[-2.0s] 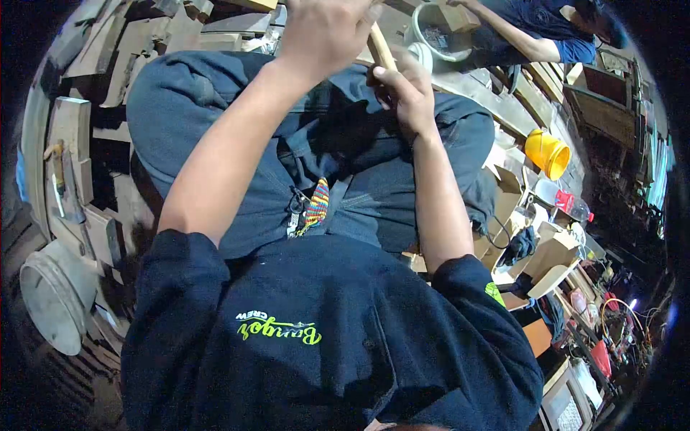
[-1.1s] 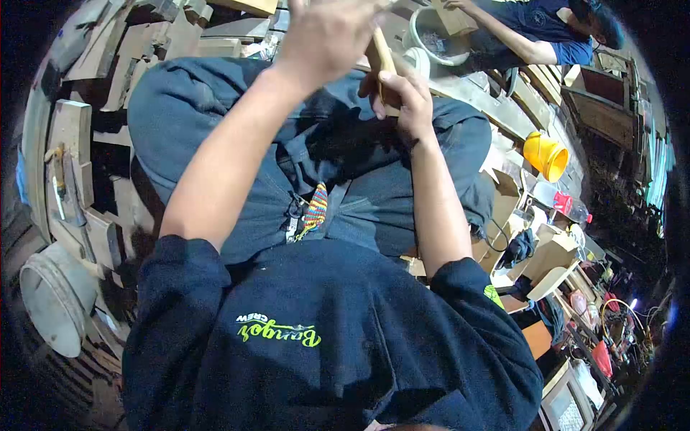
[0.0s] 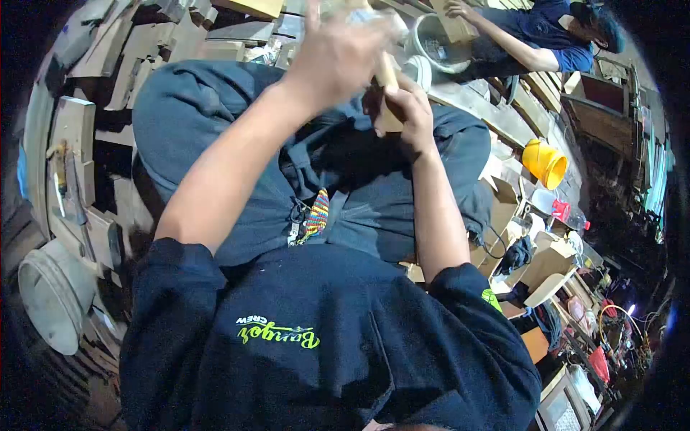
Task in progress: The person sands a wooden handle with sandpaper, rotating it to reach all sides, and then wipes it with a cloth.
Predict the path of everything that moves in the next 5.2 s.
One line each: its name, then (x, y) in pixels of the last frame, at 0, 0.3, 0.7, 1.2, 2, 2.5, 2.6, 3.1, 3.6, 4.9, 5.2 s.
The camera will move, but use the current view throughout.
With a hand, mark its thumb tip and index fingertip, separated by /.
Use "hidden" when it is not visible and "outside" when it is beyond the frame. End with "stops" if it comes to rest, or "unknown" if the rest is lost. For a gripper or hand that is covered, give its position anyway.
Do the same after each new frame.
pale wooden handle: (385, 69) (381, 62) (375, 10) (390, 51) (398, 63) (399, 59) (394, 52) (384, 36) (418, 50) (462, 64) (480, 5)
maroon sandpaper with pale blue backing: (369, 18) (374, 25) (383, 36) (381, 27) (378, 12) (395, 8) (377, 3) outside (361, 62) (397, 52) outside
left hand: (380, 48)/(392, 32) (372, 37)/(382, 19) (395, 59)/(406, 44) (382, 29)/(392, 18) (388, 43)/(404, 32) (387, 41)/(401, 22) (381, 27)/(387, 10) outside (373, 56)/(364, 55) (128, 124)/(161, 101) (139, 166)/(166, 144)
right hand: (388, 87)/(369, 89) (396, 86)/(369, 84) (407, 80)/(383, 80) (398, 90)/(377, 74) (416, 95)/(380, 78) (417, 98)/(381, 78) (417, 97)/(380, 78) (385, 90)/(367, 77) (374, 82)/(385, 77) (416, 65)/(430, 62) (422, 1)/outside

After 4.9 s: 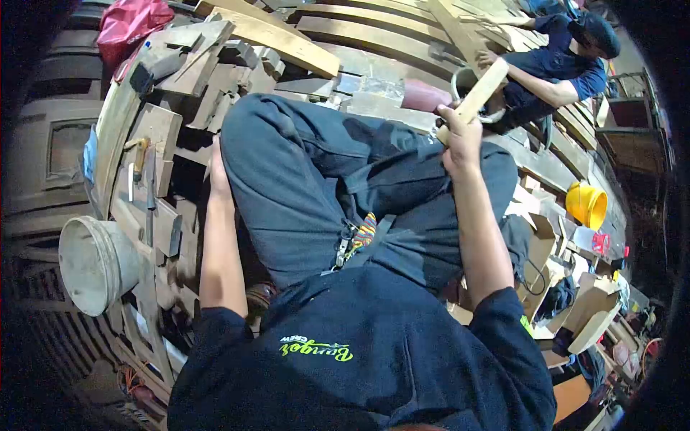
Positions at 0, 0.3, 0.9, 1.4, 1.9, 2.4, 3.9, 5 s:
pale wooden handle: (475, 99) (472, 44) (430, 47) (430, 60) (425, 69) (418, 88) (390, 49) (397, 62)
maroon sandpaper with pale blue backing: (425, 96) (416, 41) (383, 60) (387, 58) (385, 65) hidden (349, 28) (366, 27)
left hand: (214, 136)/(243, 126) (219, 170)/(242, 162) (238, 246)/(252, 237) (241, 239)/(251, 237) (224, 183)/(225, 177) (222, 131)/(243, 133) (345, 23)/(340, 6) (367, 28)/(369, 26)
right hand: (440, 105)/(451, 102) (431, 50)/(442, 48) (401, 62)/(405, 57) (405, 61)/(406, 58) (406, 60)/(406, 51) (403, 59)/(401, 54) (392, 37)/(381, 40) (418, 30)/(409, 40)

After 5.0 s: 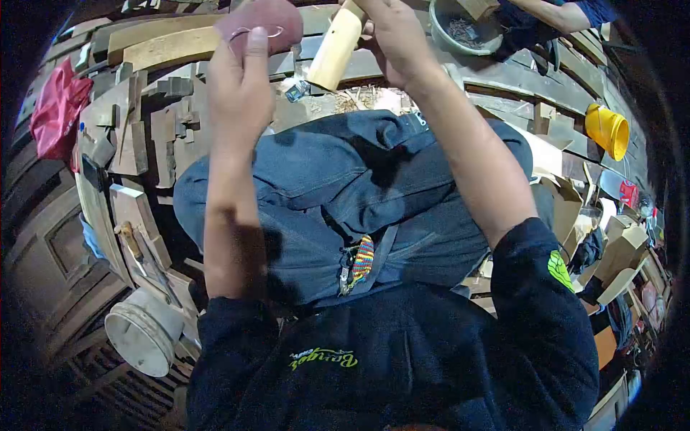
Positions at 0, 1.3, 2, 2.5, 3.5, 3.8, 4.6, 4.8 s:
pale wooden handle: (337, 45) (375, 33) (371, 63) (359, 66) (371, 49) (366, 60) (367, 73) (356, 103)
maroon sandpaper with pale blue backing: (262, 27) (347, 62) (326, 84) (333, 64) (348, 60) (338, 60) (347, 62) (350, 58)
left hand: (261, 30)/(269, 18) (351, 80)/(340, 56) (352, 77)/(343, 55) (353, 60)/(343, 60) (363, 67)/(347, 62) (358, 62)/(346, 61) (367, 67)/(352, 63) (369, 67)/(356, 59)
right hand: outside/(345, 5) outside outside outside outside/(389, 0) outside outside/(368, 1) outside/(361, 7)

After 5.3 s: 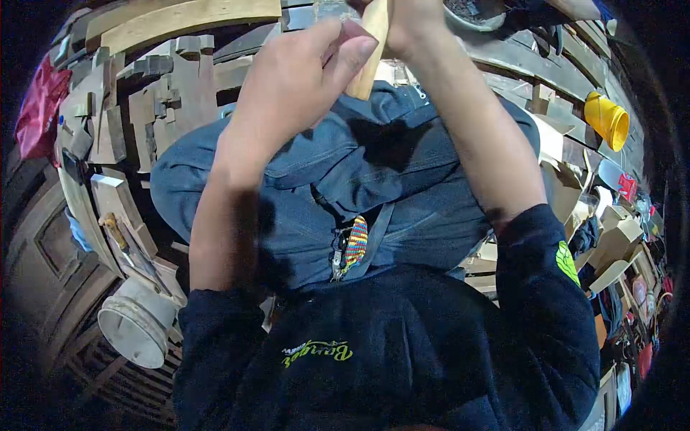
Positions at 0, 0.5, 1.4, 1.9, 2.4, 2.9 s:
pale wooden handle: (372, 38) (374, 35) (371, 32) (362, 62) (373, 36) (368, 40)
maroon sandpaper with pale blue backing: (351, 32) (349, 37) (346, 48) (346, 28) (357, 60) (347, 44)
left hand: (372, 42)/(354, 35) (369, 42)/(354, 40) (370, 48)/(355, 47) (374, 34)/(355, 27) (370, 61)/(357, 51) (374, 53)/(355, 43)

